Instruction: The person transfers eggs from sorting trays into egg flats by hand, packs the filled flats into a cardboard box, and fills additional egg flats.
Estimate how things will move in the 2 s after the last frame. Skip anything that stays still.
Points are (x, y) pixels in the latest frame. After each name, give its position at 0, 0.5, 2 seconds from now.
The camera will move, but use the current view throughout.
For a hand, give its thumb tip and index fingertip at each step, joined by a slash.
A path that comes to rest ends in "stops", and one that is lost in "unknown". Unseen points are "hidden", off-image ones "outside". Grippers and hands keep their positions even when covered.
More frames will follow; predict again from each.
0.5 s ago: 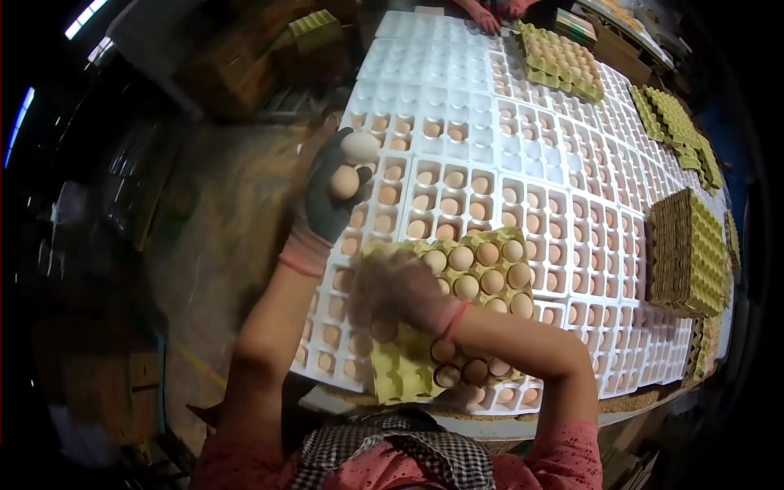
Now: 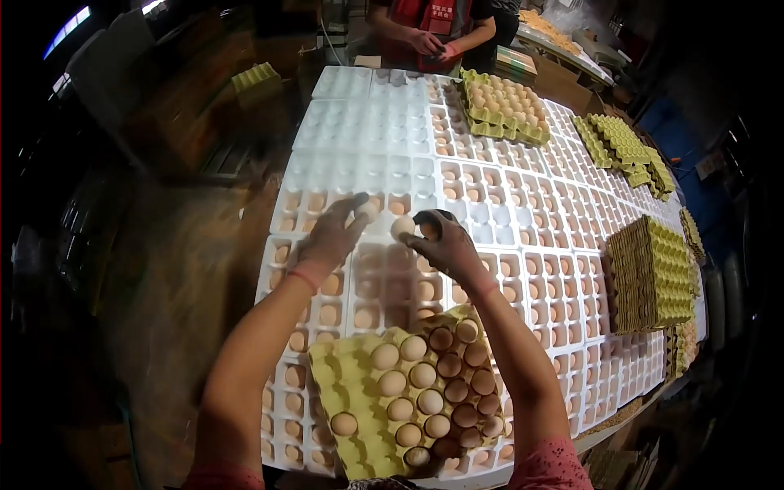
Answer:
pair of brown eggs: (412, 228) (421, 200) hidden
left hand: (363, 217)/(362, 197) (386, 180)/(384, 165) (444, 283)/(440, 252)
right hand: (405, 237)/(416, 218) (414, 200)/(418, 191) (498, 253)/(507, 229)

